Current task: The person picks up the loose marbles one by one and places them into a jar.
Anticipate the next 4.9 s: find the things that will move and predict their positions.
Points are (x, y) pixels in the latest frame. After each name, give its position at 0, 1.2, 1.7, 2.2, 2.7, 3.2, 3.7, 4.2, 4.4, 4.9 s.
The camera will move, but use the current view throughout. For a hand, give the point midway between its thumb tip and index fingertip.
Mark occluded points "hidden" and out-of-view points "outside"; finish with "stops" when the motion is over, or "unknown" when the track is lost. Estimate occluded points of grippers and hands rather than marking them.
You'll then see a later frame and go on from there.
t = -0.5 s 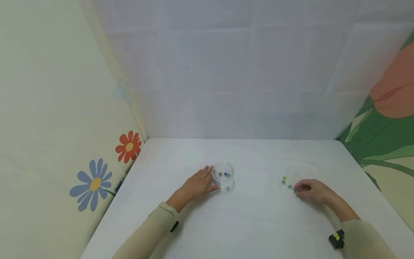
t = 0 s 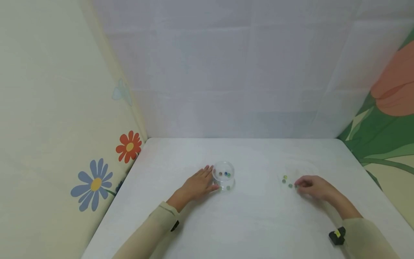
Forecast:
green glass marble: (297, 187) (291, 174) (283, 171) (275, 168) (268, 165) (263, 164) (256, 164) (247, 165) (244, 165) (238, 165)
right hand: (290, 188) (283, 176) (276, 172) (268, 169) (261, 167) (256, 165) (249, 166) (241, 167) (238, 167) (232, 167)

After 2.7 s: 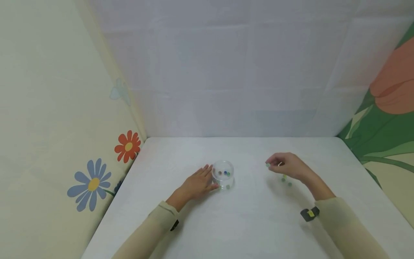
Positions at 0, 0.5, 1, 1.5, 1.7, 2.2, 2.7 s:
green glass marble: (268, 165) (263, 164) (256, 164) (247, 165) (244, 165) (238, 165) (233, 167)
right hand: (261, 166) (256, 165) (249, 165) (241, 166) (238, 166) (232, 166) (227, 168)

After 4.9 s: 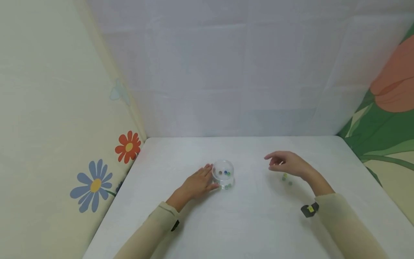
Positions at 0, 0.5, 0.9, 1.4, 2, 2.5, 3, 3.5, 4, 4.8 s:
green glass marble: (290, 183) (290, 183) (290, 183) (290, 183) (290, 183) (291, 184) (291, 183) (291, 178) (289, 172) (279, 166)
right hand: (260, 164) (278, 171) (282, 176) (284, 182) (284, 184) (284, 184) (285, 184) (283, 180) (281, 174) (271, 168)

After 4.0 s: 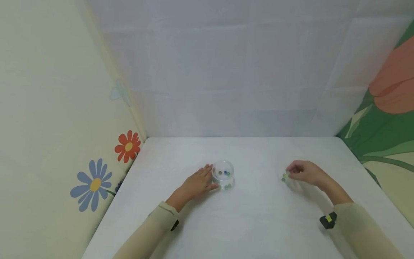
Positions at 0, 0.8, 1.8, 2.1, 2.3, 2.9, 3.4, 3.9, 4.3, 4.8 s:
green glass marble: (288, 173) (278, 167) (263, 162) (260, 162) (257, 162) (250, 161) (244, 162) (237, 162) (232, 164) (229, 166)
right hand: (280, 174) (271, 169) (257, 164) (253, 163) (251, 163) (244, 163) (238, 163) (232, 164) (226, 166) (223, 167)

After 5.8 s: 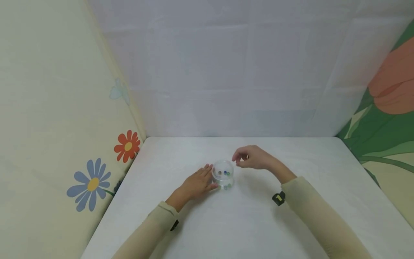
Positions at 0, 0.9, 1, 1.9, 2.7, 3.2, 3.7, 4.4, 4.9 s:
yellow-green glass marble: (284, 176) (284, 176) (284, 176) (284, 176) (284, 176) (285, 176) (286, 175) (282, 167) (278, 166)
right hand: (228, 163) (261, 167) (263, 167) (276, 172) (278, 177) (278, 176) (280, 175) (274, 168) (270, 167)

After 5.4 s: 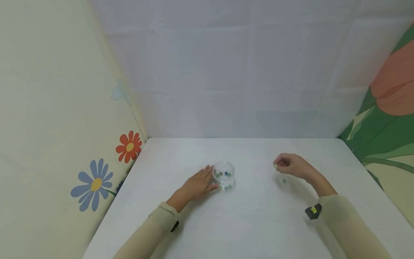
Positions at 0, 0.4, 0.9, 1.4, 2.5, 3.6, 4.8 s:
yellow-green glass marble: (276, 166) (273, 165) (268, 163) (262, 162) (243, 163) (230, 166) (224, 173)
right hand: (269, 167) (266, 167) (261, 165) (256, 164) (237, 164) (224, 167) (249, 164)

